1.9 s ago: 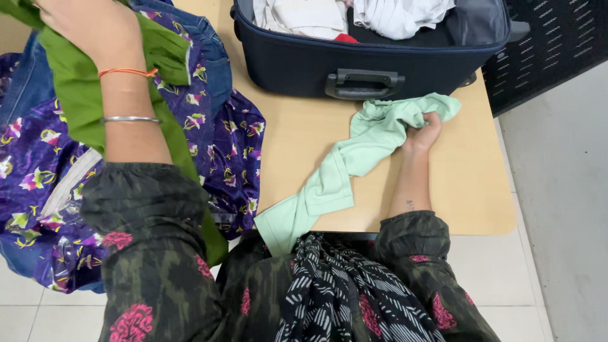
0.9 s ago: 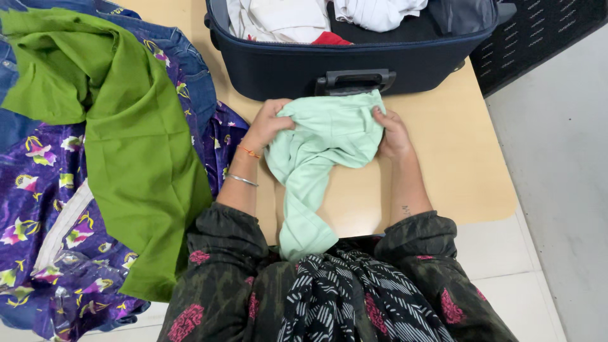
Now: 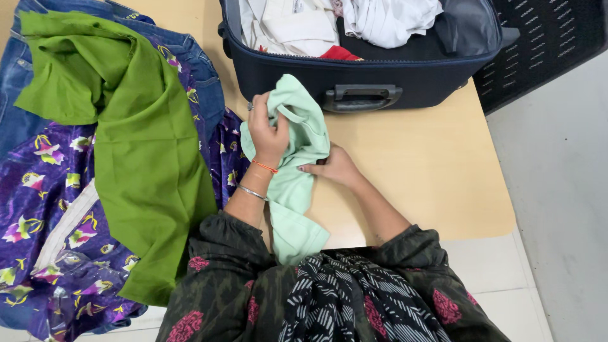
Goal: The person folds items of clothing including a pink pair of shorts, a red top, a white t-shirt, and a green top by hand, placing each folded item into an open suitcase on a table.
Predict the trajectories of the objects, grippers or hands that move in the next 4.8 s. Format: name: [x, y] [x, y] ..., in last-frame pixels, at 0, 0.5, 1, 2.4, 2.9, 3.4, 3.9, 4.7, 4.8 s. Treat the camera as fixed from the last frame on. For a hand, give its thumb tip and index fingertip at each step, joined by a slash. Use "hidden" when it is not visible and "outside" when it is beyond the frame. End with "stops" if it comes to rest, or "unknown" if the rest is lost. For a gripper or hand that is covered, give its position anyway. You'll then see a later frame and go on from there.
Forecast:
mint green pants: [296, 157] [332, 136] [347, 135] [357, 140] [356, 144] [370, 160] [411, 167] [345, 88] [326, 86]
left hand: [285, 108]/[278, 94] [264, 90]/[248, 72] [324, 102]/[320, 84] [321, 113]/[311, 95] [315, 113]/[300, 104] [356, 176]/[358, 134] [385, 187]/[414, 193] [323, 64]/[335, 13] [299, 67]/[309, 13]
right hand: [303, 169]/[307, 147] [369, 145]/[359, 126] [354, 138]/[366, 78] [412, 109]/[413, 111] [407, 113]/[412, 113] [405, 131]/[417, 123] [470, 153]/[489, 146] [359, 169]/[391, 125] [350, 172]/[378, 134]

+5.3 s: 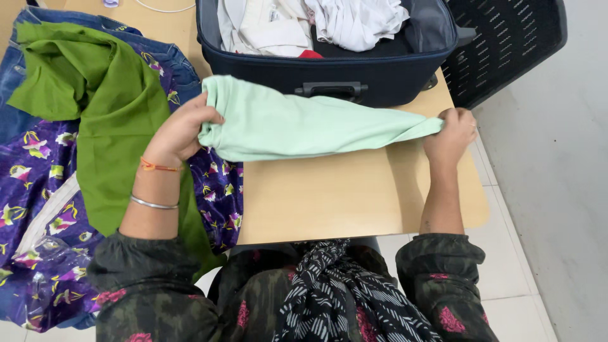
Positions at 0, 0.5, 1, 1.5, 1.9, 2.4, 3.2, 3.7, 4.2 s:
mint green pants: [309, 125] [301, 152] [306, 157] [305, 155] [309, 154] [306, 154] [307, 157] [305, 152] [282, 145]
left hand: [221, 117]/[234, 96] [208, 154]/[215, 145] [209, 158]/[220, 141] [212, 160]/[222, 144] [208, 160]/[218, 144] [209, 159]/[218, 143] [212, 141]/[217, 138] [203, 140]/[193, 139] [314, 154]/[314, 136]
right hand: [427, 128]/[434, 121] [394, 164]/[407, 137] [421, 164]/[427, 148] [413, 154]/[412, 142] [436, 149]/[430, 144] [401, 150]/[422, 143] [407, 150]/[408, 141] [402, 138]/[413, 135] [327, 152]/[331, 133]

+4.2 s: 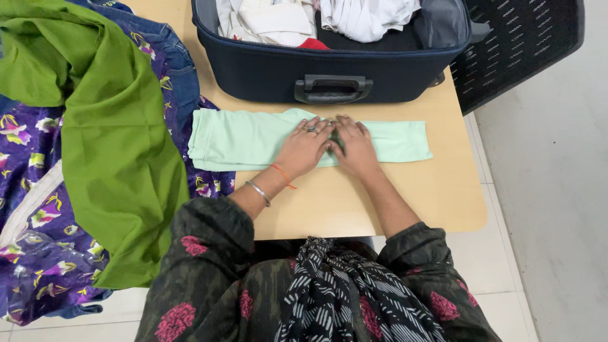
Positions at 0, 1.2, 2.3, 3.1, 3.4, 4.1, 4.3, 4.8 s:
mint green pants: [290, 133] [327, 145] [321, 152] [300, 159] [298, 153] [322, 151] [327, 159] [391, 107]
left hand: [323, 144]/[324, 125] [298, 148]/[288, 118] [282, 116]/[311, 123] [296, 143]/[284, 118] [306, 146]/[299, 120] [281, 145]/[265, 136] [282, 155]/[270, 144] [295, 108]/[297, 78]
right hand: [335, 142]/[340, 122] [427, 135]/[449, 133] [345, 131]/[347, 107] [307, 143]/[305, 123] [301, 154]/[296, 128] [362, 140]/[377, 127] [364, 148]/[371, 140] [445, 115]/[454, 92]

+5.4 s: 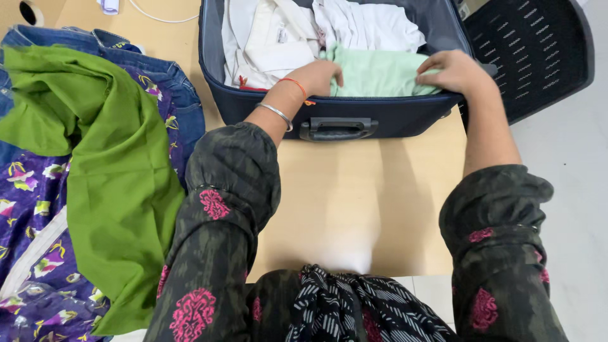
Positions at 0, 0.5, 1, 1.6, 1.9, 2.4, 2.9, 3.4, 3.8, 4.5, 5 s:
mint green pants: [380, 74] [366, 62] [368, 62] [336, 90] stops
olive green top: [116, 166] [116, 166] [116, 166] [116, 166] [116, 166] [163, 133] [229, 150] [314, 108] [317, 150] [397, 143] [290, 150]
left hand: [325, 82]/[342, 76] [326, 97]/[334, 82] [322, 77]/[328, 72] [281, 81]/[274, 69] [230, 114]/[197, 75] [223, 134]/[195, 111] [292, 93]/[278, 74] [308, 130]/[293, 105] [356, 204]/[356, 186] [317, 127]/[326, 116] [144, 102]/[163, 81]
right hand: [422, 74]/[423, 64] [410, 97]/[416, 77] [422, 70]/[432, 63] [404, 92]/[430, 80] [303, 141]/[317, 120] [277, 171]/[284, 143] [295, 198]/[280, 187] [386, 137]/[370, 124] [376, 146]/[361, 125] [546, 139]/[549, 100] [343, 147]/[366, 115]

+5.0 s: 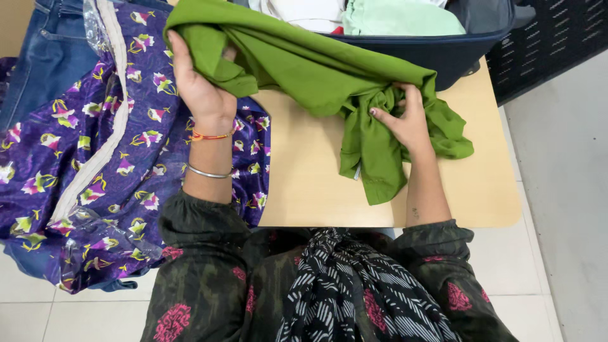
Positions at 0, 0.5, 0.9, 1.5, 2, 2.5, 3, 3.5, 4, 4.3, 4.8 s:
olive green top: [347, 85] [350, 121] [357, 123] [371, 124] [399, 120] [447, 126] [383, 109] [351, 82] [359, 88] [354, 91] [350, 122]
left hand: [170, 38]/[190, 16] [285, 119]/[265, 126] [344, 129]/[339, 92] [322, 69]/[322, 72] [376, 123]/[375, 121] [354, 145]/[364, 132] [377, 191]/[367, 187] [345, 93]/[355, 97] [323, 93]/[334, 93] [302, 83]/[314, 81] [276, 80]/[287, 71]
right hand: [373, 110]/[402, 75] [385, 103]/[387, 88] [434, 105]/[437, 98] [468, 98]/[472, 88] [401, 109]/[408, 99] [484, 65]/[492, 50] [372, 57]/[372, 38] [370, 44]/[367, 26] [388, 56]/[384, 38] [407, 72]/[404, 53] [424, 87]/[420, 68]

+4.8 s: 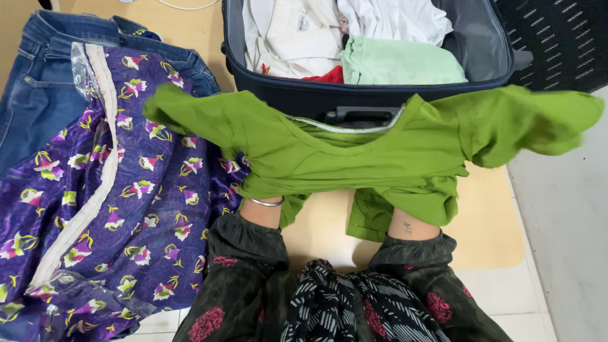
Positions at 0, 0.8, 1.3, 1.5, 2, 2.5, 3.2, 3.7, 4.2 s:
olive green top: [356, 161] [327, 189] [338, 187] [339, 186] [337, 187] [373, 188] [357, 194] [362, 195] [370, 191]
left hand: [277, 111]/[287, 101] [237, 84]/[236, 54] [327, 98]/[289, 54] [317, 96]/[294, 57] [311, 93]/[315, 58] [328, 134]/[365, 115] [344, 151]/[382, 149] [343, 161]/[380, 167] [346, 210]/[376, 225]
right hand: [421, 116]/[416, 97] [337, 149]/[329, 130] [347, 149]/[336, 130] [347, 158]/[334, 139] [355, 165]/[340, 145] [410, 116]/[393, 93] [416, 82]/[411, 64] [414, 107]/[387, 79] [424, 86]/[421, 72]

